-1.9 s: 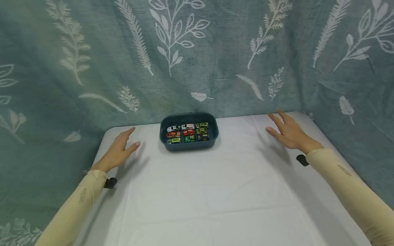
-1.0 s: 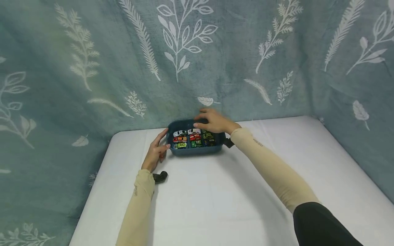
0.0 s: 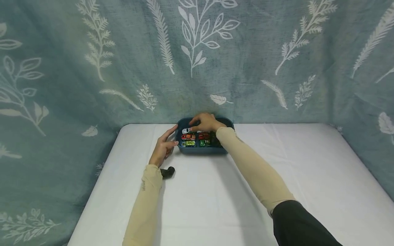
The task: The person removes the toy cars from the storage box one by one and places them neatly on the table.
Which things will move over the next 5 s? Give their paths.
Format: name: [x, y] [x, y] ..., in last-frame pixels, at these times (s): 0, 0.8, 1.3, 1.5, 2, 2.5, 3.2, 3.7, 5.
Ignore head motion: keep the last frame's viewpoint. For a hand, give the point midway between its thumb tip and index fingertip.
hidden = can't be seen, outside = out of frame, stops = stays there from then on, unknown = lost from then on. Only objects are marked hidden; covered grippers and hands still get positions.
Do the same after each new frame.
white and black toy car: [187, 131] [189, 130] [189, 127] [190, 121] [221, 114] [250, 121] [248, 127] [245, 127] hidden
right hand: [194, 126] [195, 130] [197, 127] [199, 122] [228, 116] [256, 121] [254, 126] [251, 126] [224, 118]

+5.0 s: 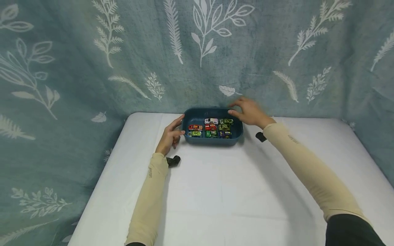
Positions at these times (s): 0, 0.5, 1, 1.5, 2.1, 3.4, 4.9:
orange-red toy race car: [196, 128] [196, 128] [196, 128] [195, 127] [197, 125] [237, 110] [256, 128]
right hand: [232, 111] [206, 120] [202, 124] [202, 127] [203, 125] [243, 109] [262, 127]

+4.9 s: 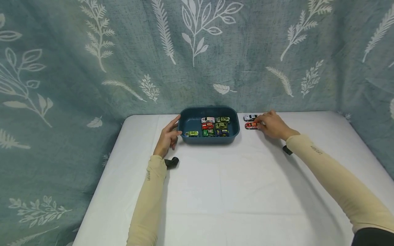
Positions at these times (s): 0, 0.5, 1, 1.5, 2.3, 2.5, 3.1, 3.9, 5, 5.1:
lime green and blue toy car: [192, 133] [192, 133] [192, 133] [192, 133] [192, 133] [192, 133] [192, 133] [192, 134] [209, 117] [216, 116]
right hand: [258, 124] [258, 124] [258, 124] [255, 121] [210, 119] [206, 121] [199, 131] [199, 134] [215, 118] [221, 116]

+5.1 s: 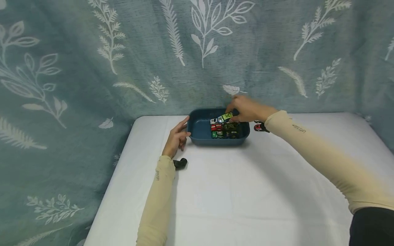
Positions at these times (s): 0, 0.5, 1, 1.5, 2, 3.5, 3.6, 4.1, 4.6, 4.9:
lime green and blue toy car: [225, 118] [258, 117] [267, 133] [265, 138] [266, 138] [263, 141] stops
right hand: [230, 118] [262, 119] [272, 134] [270, 139] [270, 140] [229, 118] [229, 118] [227, 118] [223, 119] [223, 121]

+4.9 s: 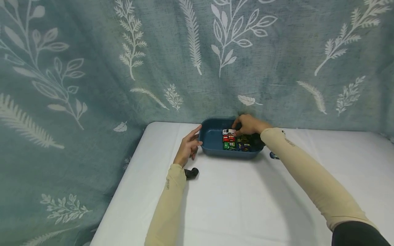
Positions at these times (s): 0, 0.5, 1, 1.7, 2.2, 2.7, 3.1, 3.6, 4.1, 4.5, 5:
white and pink toy car: [229, 132] [229, 132] [229, 132] [229, 128] [240, 120] [270, 119] [296, 128] [301, 135] stops
right hand: [236, 131] [236, 133] [235, 133] [235, 129] [246, 121] [276, 121] [301, 128] [306, 134] [306, 134] [303, 133] [272, 118]

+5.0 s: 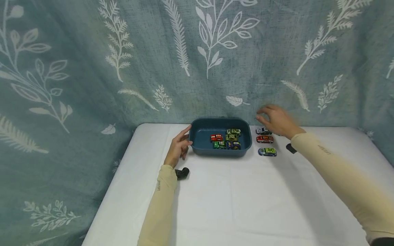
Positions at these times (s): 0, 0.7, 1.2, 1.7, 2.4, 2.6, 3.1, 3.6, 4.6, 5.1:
red toy truck: [216, 137] [216, 137] [217, 139] [217, 138] [214, 134] [213, 126] [226, 119] [252, 123] [288, 138] [287, 140]
right hand: [259, 116] [218, 125] [220, 133] [221, 137] [218, 131] [217, 125] [229, 119] [254, 122] [289, 136] [288, 138]

